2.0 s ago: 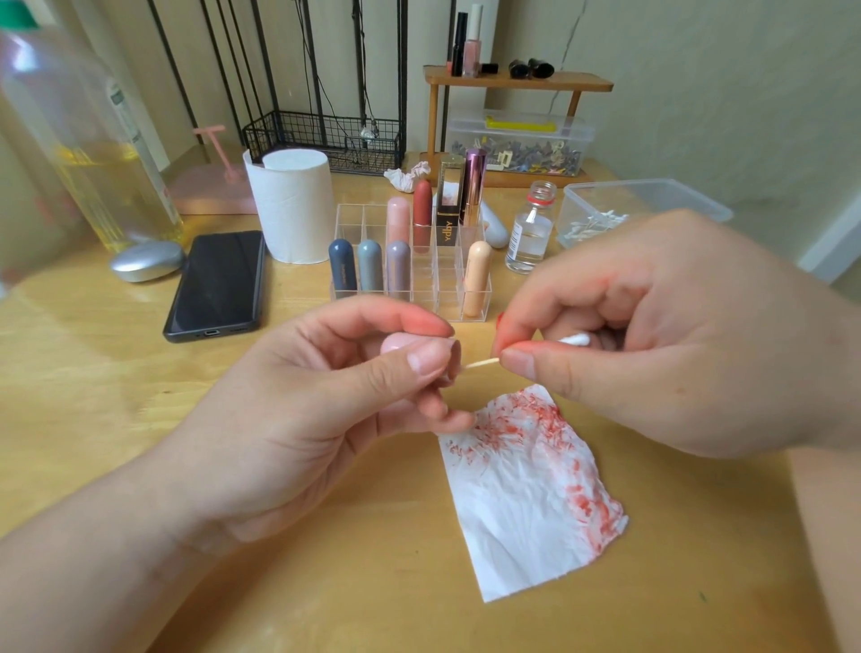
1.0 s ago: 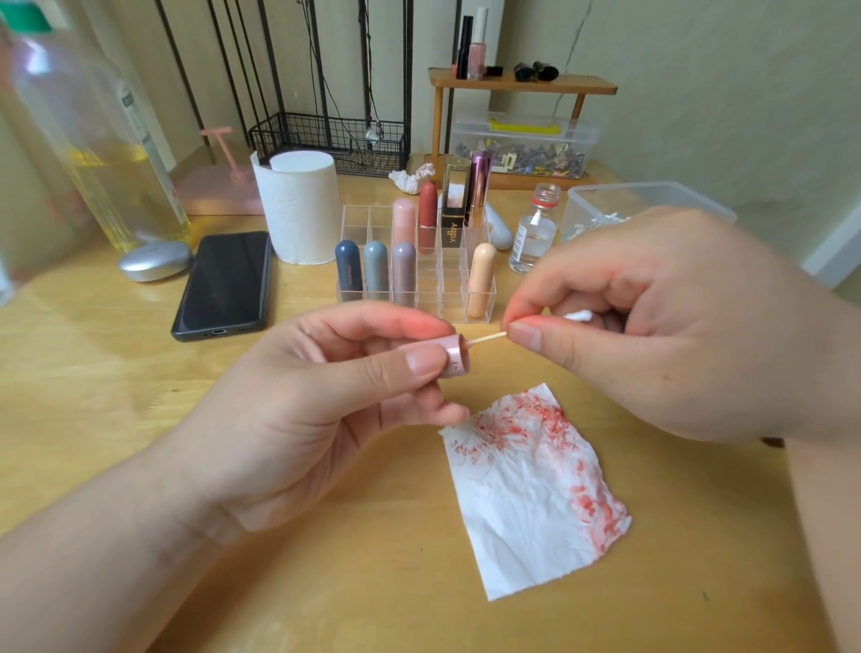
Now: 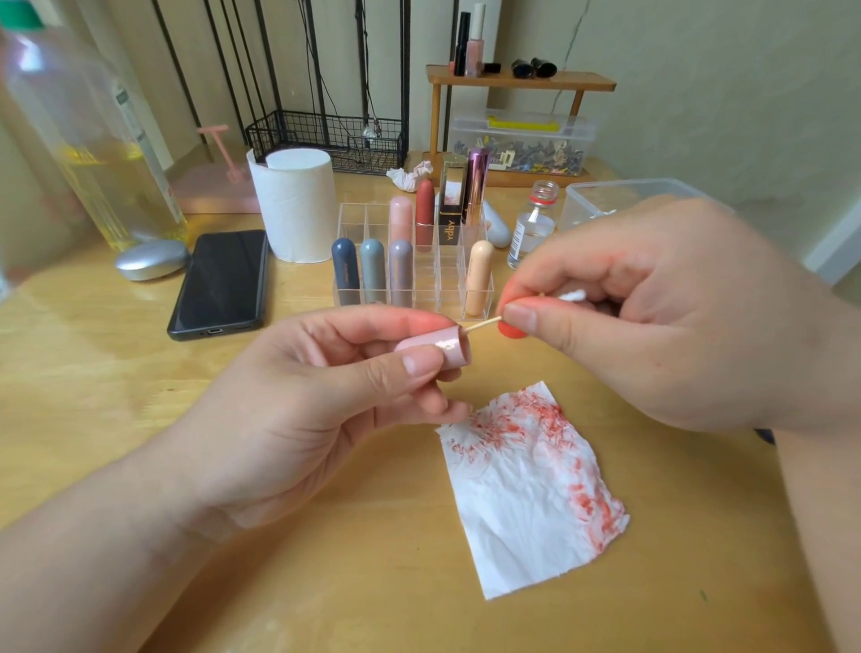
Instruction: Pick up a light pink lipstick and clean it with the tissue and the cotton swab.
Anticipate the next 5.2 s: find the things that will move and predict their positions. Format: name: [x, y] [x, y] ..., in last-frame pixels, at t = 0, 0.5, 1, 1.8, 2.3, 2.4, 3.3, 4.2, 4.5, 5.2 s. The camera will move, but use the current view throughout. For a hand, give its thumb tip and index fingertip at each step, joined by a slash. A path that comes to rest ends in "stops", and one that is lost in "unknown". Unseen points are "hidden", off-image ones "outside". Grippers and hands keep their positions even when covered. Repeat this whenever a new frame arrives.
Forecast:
light pink lipstick cap: [437, 347] [435, 340] [444, 354] [435, 364] [420, 352] [420, 339] [408, 301] [403, 299] [397, 313] [394, 305]
wooden cotton swab: [496, 319] [503, 355] [543, 337] [542, 338] [521, 325] [515, 321] hidden hidden hidden hidden
red-stained white tissue sheet: [529, 485] [529, 485] [529, 485] [529, 485] [528, 504] [531, 505] [496, 310] [457, 350] [443, 353] [419, 361]
left hand: [430, 367]/[461, 350] [427, 360]/[463, 341] [455, 386]/[459, 338] [452, 403]/[458, 369] [429, 393]/[434, 360] [431, 384]/[441, 351] [417, 356]/[433, 296] [411, 325]/[441, 333] [399, 336]/[435, 324] [387, 299]/[410, 346]
right hand: [508, 314]/[511, 333] [508, 368]/[535, 379] [532, 341]/[555, 346] [529, 341]/[560, 351] [456, 460]/[451, 389] [463, 472]/[457, 390] [525, 257]/[463, 245] [453, 305]/[436, 284] [435, 341]/[453, 323] [433, 345]/[478, 330]

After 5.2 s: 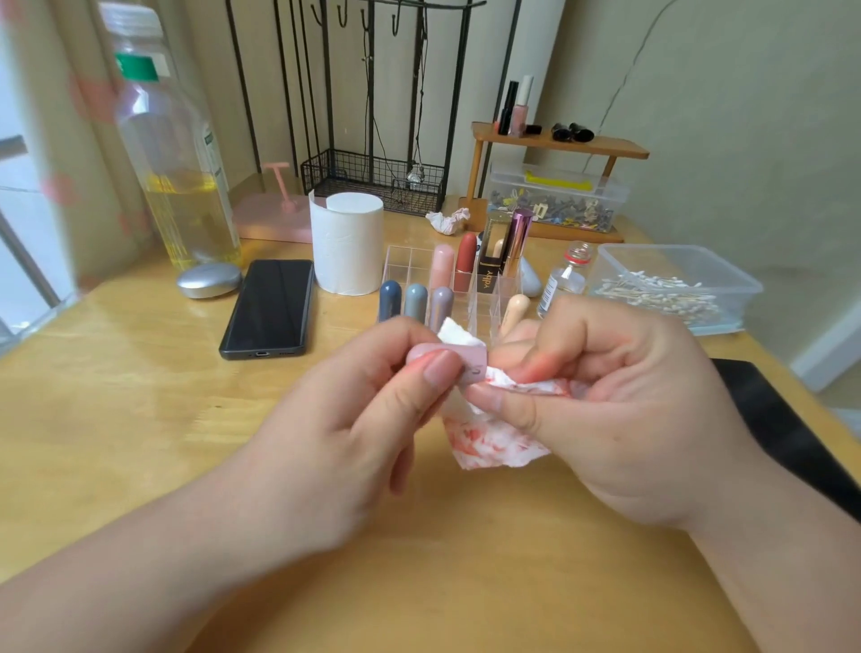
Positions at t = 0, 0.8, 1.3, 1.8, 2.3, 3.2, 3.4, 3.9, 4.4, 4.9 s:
light pink lipstick cap: [452, 359] [447, 363] [444, 366] [453, 375] [476, 364] [459, 378] [472, 379] [494, 389] [404, 284] [378, 306]
red-stained white tissue sheet: [492, 424] [494, 440] [497, 426] [499, 422] [515, 431] [526, 447] [554, 461] [587, 447] [532, 554] [513, 541]
left hand: [451, 356]/[459, 396] [459, 377]/[447, 368] [466, 367]/[465, 415] [445, 329]/[441, 442] [452, 352]/[464, 410] [480, 387]/[476, 419] [487, 392]/[478, 387] [474, 401]/[507, 415] [407, 295]/[421, 314] [406, 341]/[382, 304]
right hand: [486, 400]/[531, 393] [483, 400]/[531, 384] [488, 394]/[534, 394] [487, 380]/[529, 387] [497, 386]/[540, 376] [498, 398]/[550, 394] [525, 398]/[571, 362] [551, 393]/[579, 344] [532, 495]/[581, 470] [465, 423]/[495, 401]

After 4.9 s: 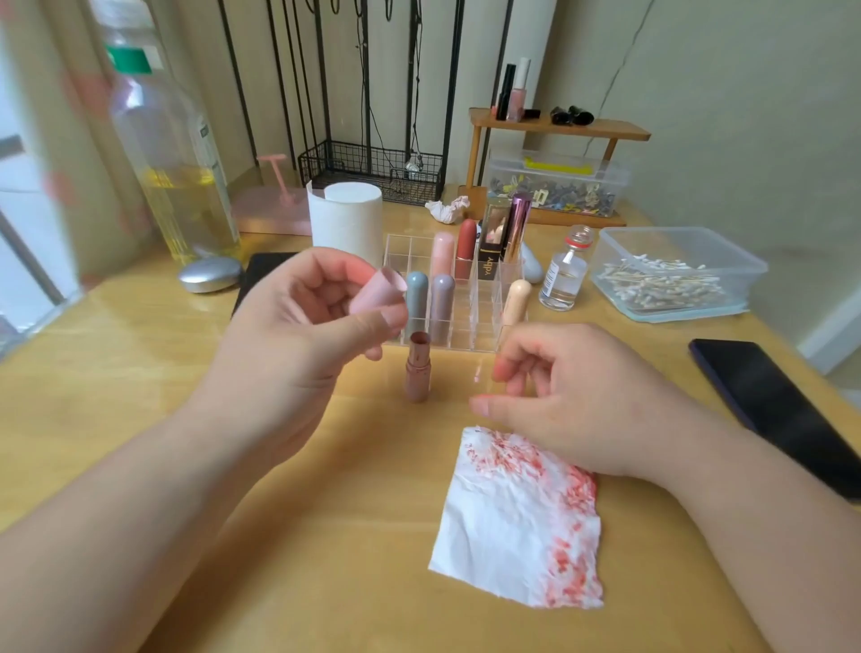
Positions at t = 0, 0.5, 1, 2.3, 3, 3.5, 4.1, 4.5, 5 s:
light pink lipstick cap: [378, 292] [459, 346] [505, 365] hidden hidden hidden hidden hidden hidden
light pink lipstick tube: [418, 368] [418, 368] [418, 368] [449, 362] [462, 361] [454, 349] [492, 336] [491, 359] [493, 347]
red-stained white tissue sheet: [519, 520] [519, 520] [519, 520] [554, 427] [510, 463] [504, 422] [465, 428] [505, 468] [477, 442]
left hand: [407, 327]/[382, 291] [469, 391]/[467, 337] [422, 401]/[400, 370] [456, 404]/[464, 399] [475, 412]/[464, 386] [466, 377]/[476, 379] [485, 416]/[476, 414] [501, 448]/[521, 480] [484, 429]/[479, 428]
right hand: [469, 408]/[498, 386] [458, 370]/[466, 345] [478, 376]/[502, 377] [531, 400]/[492, 387] [503, 381]/[458, 363] [486, 346]/[455, 342] [474, 375]/[482, 363] [486, 397]/[469, 384] [472, 383]/[482, 376]

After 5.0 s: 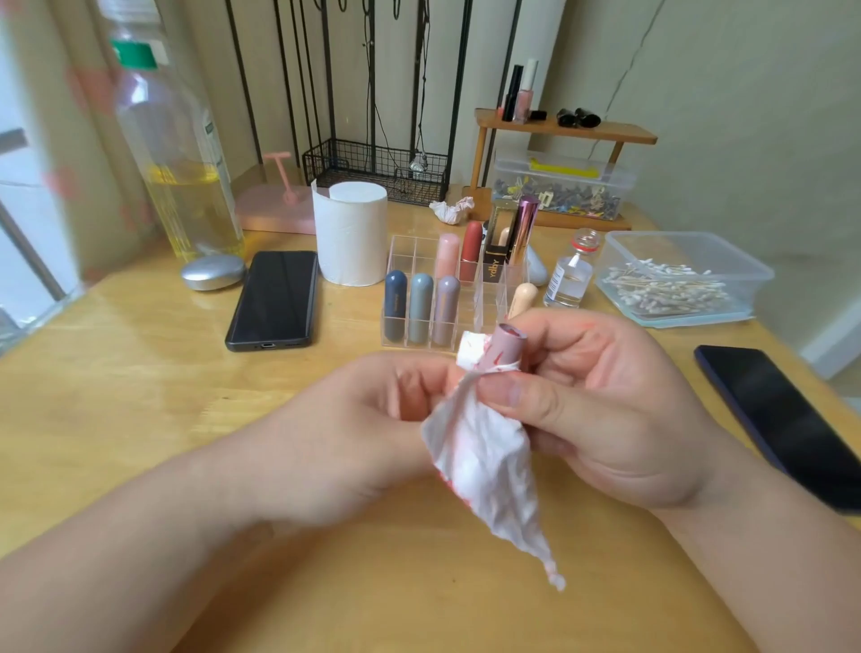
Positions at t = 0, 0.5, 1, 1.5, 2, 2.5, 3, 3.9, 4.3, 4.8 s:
light pink lipstick tube: [502, 353] [508, 350] [499, 352] [549, 354] [543, 371] [531, 373] [527, 361] [523, 355] [530, 343] [520, 316]
red-stained white tissue sheet: [486, 451] [492, 455] [485, 417] [522, 416] [524, 436] [520, 433] [520, 428] [515, 428] [518, 427] [481, 406]
left hand: [491, 436]/[484, 434] [492, 443]/[478, 423] [491, 413]/[465, 395] [507, 408]/[516, 395] [494, 382]/[523, 460] [499, 382]/[514, 432] [514, 428]/[492, 409] [503, 425]/[501, 402] [498, 412]/[524, 417] [486, 419]/[478, 391]
right hand: [480, 390]/[491, 382] [485, 391]/[481, 377] [511, 372]/[500, 377] [560, 388]/[540, 358] [546, 391]/[533, 365] [511, 404]/[517, 376] [542, 388]/[527, 371] [527, 384]/[514, 375] [531, 369]/[512, 373] [532, 373]/[501, 345]

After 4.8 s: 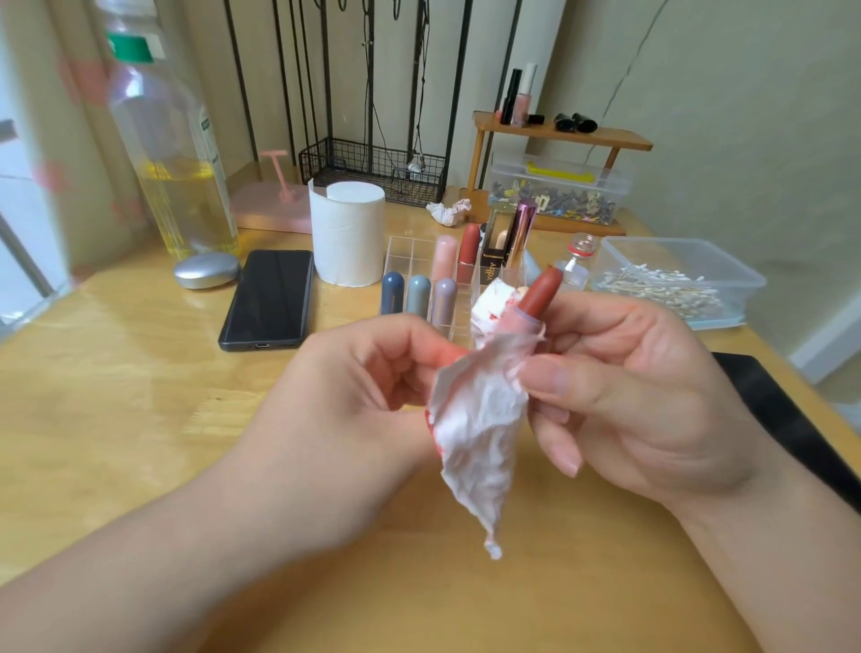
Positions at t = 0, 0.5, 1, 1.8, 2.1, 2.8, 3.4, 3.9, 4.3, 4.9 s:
light pink lipstick tube: [521, 320] [522, 345] [512, 347] [510, 352] [516, 347] [489, 354] [480, 375] [483, 373] [481, 373] [473, 359]
red-stained white tissue sheet: [480, 411] [494, 439] [500, 440] [497, 426] [499, 446] [473, 441] [564, 397] [551, 394] [534, 390] [568, 359]
left hand: [485, 423]/[477, 396] [508, 448]/[504, 431] [509, 430]/[504, 434] [517, 437]/[477, 415] [497, 421]/[513, 438] [497, 438]/[450, 409] [495, 402]/[507, 359] [494, 400]/[504, 363] [494, 400]/[506, 367] [509, 398]/[506, 380]
right hand: [532, 378]/[501, 350] [526, 378]/[504, 380] [520, 374]/[489, 375] [518, 371]/[490, 378] [512, 381]/[482, 393] [470, 399]/[463, 391] [601, 352]/[556, 344] [565, 371]/[514, 336] [567, 368]/[523, 334] [588, 349]/[534, 299]

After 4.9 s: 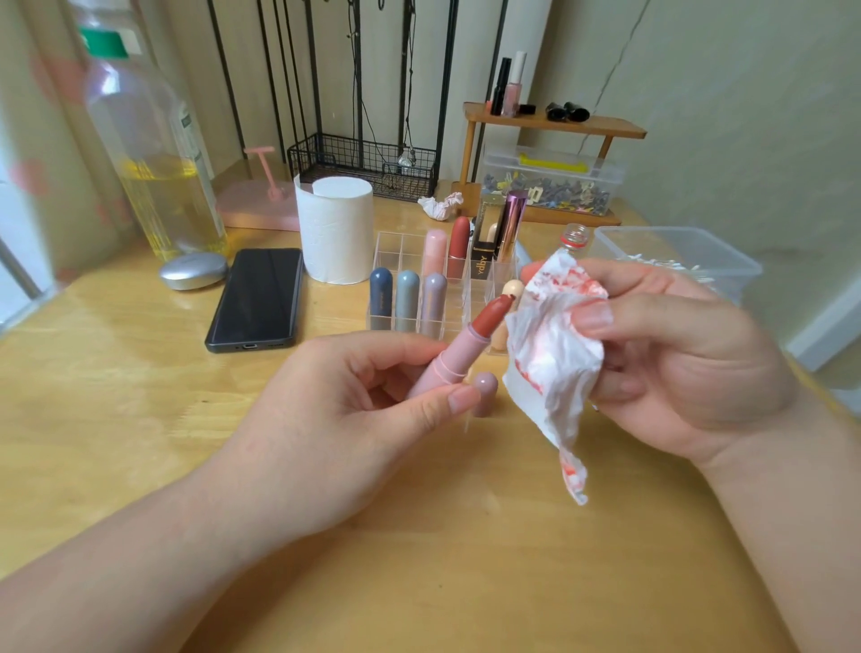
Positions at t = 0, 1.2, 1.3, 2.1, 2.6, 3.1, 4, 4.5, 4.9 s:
light pink lipstick tube: [457, 355] [438, 384] [444, 377] [447, 339] [446, 330] [458, 368] [434, 327] [476, 351] [483, 348]
red-stained white tissue sheet: [556, 353] [500, 358] [509, 354] [583, 449] [512, 406] [524, 482] [515, 558] stops
left hand: [494, 394]/[491, 376] [473, 393]/[487, 382] [479, 393]/[491, 376] [456, 357]/[472, 411] [466, 379]/[474, 389] [447, 384]/[481, 437] [462, 385]/[455, 368] [481, 424]/[468, 398] [489, 408]/[455, 391]
right hand: [575, 342]/[520, 292] [545, 314]/[536, 326] [542, 306]/[548, 319] [571, 343]/[545, 344] [594, 362]/[545, 335] [519, 380]/[527, 406] [473, 388]/[482, 352] [443, 370]/[458, 370] [448, 359]/[462, 372]

